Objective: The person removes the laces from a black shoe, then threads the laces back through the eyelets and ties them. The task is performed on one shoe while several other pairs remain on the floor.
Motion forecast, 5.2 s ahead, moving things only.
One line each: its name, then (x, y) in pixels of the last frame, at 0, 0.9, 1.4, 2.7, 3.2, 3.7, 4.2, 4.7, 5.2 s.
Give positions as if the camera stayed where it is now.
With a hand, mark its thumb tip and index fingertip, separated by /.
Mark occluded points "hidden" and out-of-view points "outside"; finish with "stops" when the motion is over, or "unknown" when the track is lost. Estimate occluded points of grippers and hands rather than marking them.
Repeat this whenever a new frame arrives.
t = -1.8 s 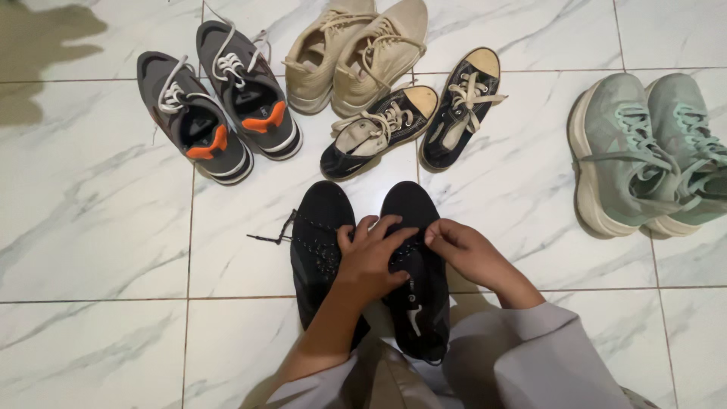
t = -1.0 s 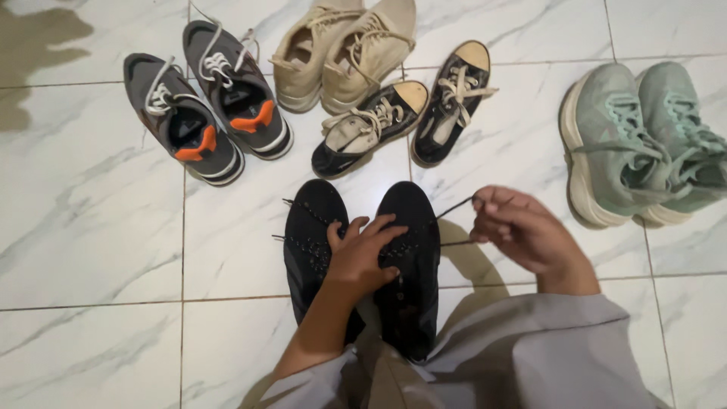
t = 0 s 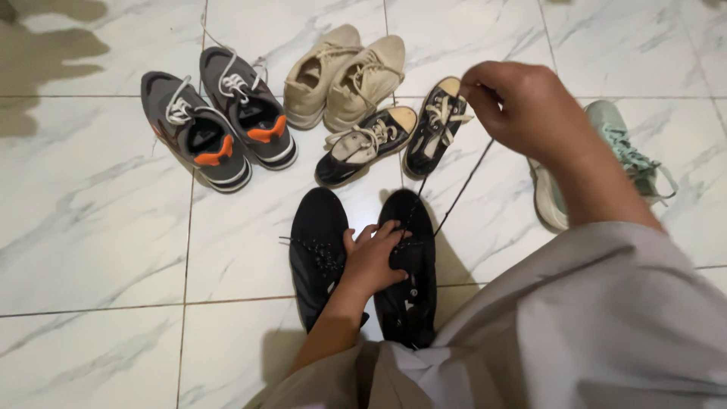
black shoe: (407, 268) (410, 265) (413, 258) (411, 256) (408, 260) (411, 260) (395, 271) (393, 275) (394, 265)
black speckled shoelace: (457, 165) (493, 143) (448, 190) (443, 191) (440, 192) (439, 193) (432, 195) stops
left hand: (403, 280)/(407, 235) (406, 277)/(406, 231) (404, 257)/(391, 220) (407, 239)/(389, 205) (361, 204)/(363, 202) (407, 238)/(403, 235) (424, 246)/(406, 245) (418, 253)/(406, 253) (411, 243)/(403, 242)
right hand: (469, 92)/(464, 84) (572, 38)/(573, 39) (467, 244)/(458, 230) (434, 234)/(431, 235) (436, 234)/(432, 235) (437, 235)/(434, 236) (423, 249)/(417, 245) (416, 247)/(412, 248) (421, 240)/(418, 240)

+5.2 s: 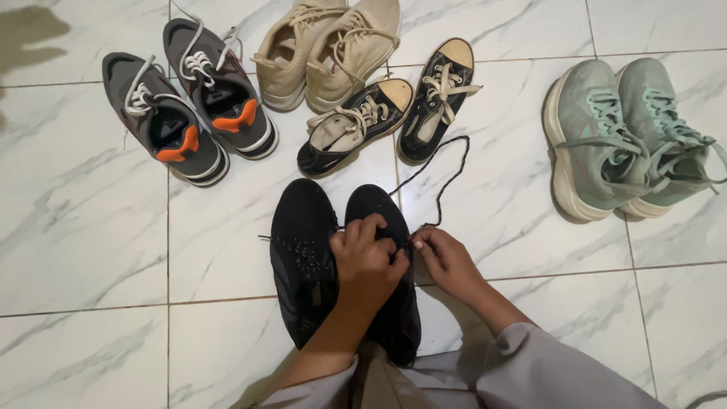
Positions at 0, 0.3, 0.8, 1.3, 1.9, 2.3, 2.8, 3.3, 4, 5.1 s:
black speckled shoelace: (428, 193) (427, 194) (426, 195) (421, 197) stops
left hand: (403, 253)/(393, 252) (405, 255)/(394, 256) (406, 256)/(395, 258) (405, 256)/(396, 254) (402, 253)/(394, 252) (401, 251)/(390, 256) (394, 248)/(389, 251) (404, 252)/(399, 250) (393, 257)/(390, 248) (388, 256)/(385, 253)
right hand: (418, 244)/(416, 243) (418, 248)/(416, 246) (414, 254)/(414, 249) (417, 253)/(416, 252) (411, 259)/(409, 254) (410, 253)/(408, 253) (417, 244)/(412, 246) (432, 235)/(428, 242) (428, 235)/(424, 220) (412, 255)/(409, 244)

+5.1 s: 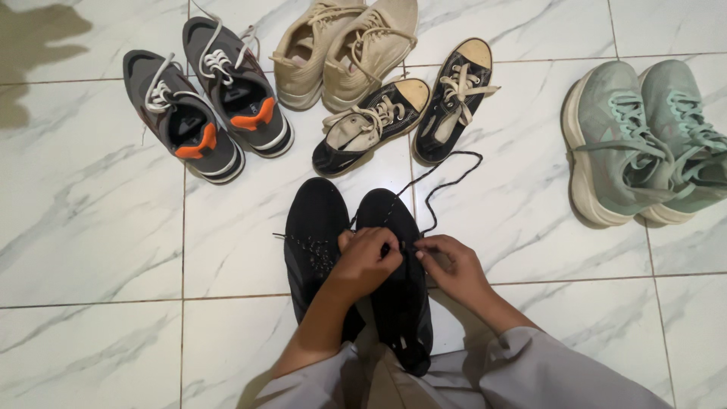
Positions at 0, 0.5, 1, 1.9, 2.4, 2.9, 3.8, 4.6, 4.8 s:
left hand: (396, 256)/(394, 253) (402, 257)/(398, 252) (403, 251)/(401, 251) (401, 253)/(398, 254) (400, 253)/(400, 251) (396, 255)/(395, 247) (403, 255)/(404, 250) (399, 259)/(406, 250) (406, 267)/(404, 252)

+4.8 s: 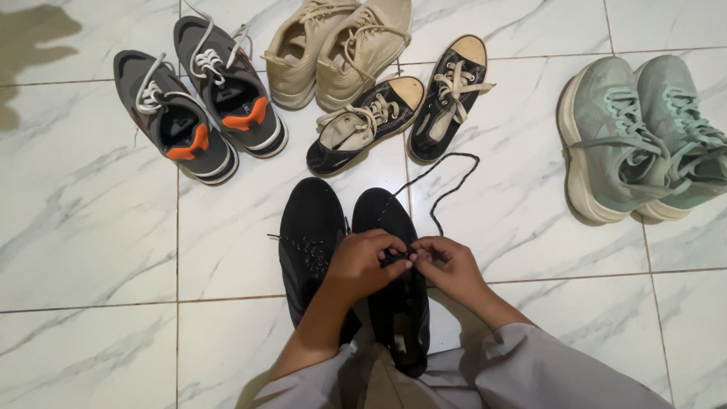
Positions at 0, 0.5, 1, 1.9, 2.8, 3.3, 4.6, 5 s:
black shoe: (393, 281) (394, 280) (393, 281) (394, 280) (395, 278) (397, 267) stops
left hand: (405, 266)/(403, 251) (397, 258)/(393, 250) (404, 266)/(395, 258) (412, 252)/(403, 247) (410, 252)/(404, 252) (413, 250)/(408, 238) (420, 249)/(416, 244) (417, 243)/(411, 240)
right hand: (415, 258)/(413, 247) (415, 257)/(413, 250) (419, 256)/(413, 253) (417, 254)/(416, 245) (420, 256)/(418, 245) (418, 233)/(417, 226) (429, 230)/(428, 230) (428, 232)/(426, 231)

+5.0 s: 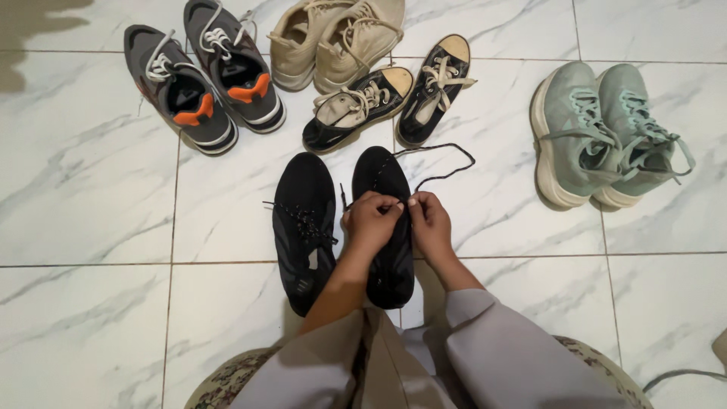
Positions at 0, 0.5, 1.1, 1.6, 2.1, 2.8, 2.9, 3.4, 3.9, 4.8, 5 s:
left hand: (401, 207)/(396, 205) (398, 198)/(394, 205) (398, 199)/(391, 204) (400, 199)/(394, 206) (398, 197)/(395, 200) (404, 195)/(398, 200) (410, 202)/(401, 207) (407, 199)/(401, 201) (405, 201)/(397, 204) (400, 192)/(393, 201) (408, 206)/(396, 204)

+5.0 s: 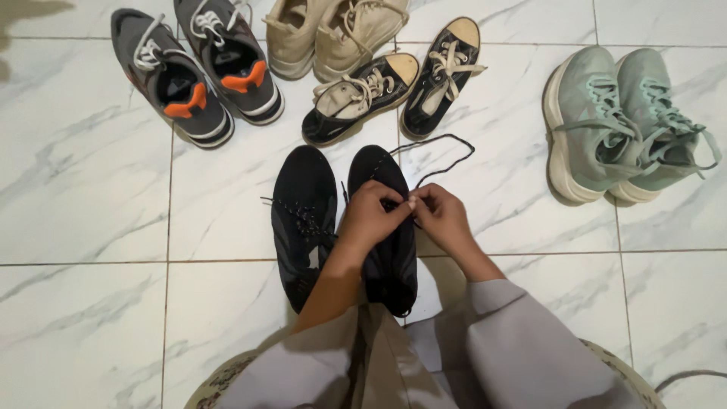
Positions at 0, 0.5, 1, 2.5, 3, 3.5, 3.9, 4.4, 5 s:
left hand: (411, 205)/(398, 203) (410, 205)/(401, 200) (410, 205)/(402, 204) (397, 199)/(396, 200) (400, 205)/(400, 206) (394, 217)/(391, 211) (390, 221)/(387, 218) (393, 215)/(394, 208) (399, 214)/(398, 212)
right hand: (413, 202)/(413, 201) (416, 200)/(416, 201) (418, 200)/(417, 201) (427, 197)/(423, 176) (417, 202)/(417, 202) (408, 213)/(407, 210) (408, 218)/(408, 213) (405, 218)/(407, 214) (411, 215)/(410, 212)

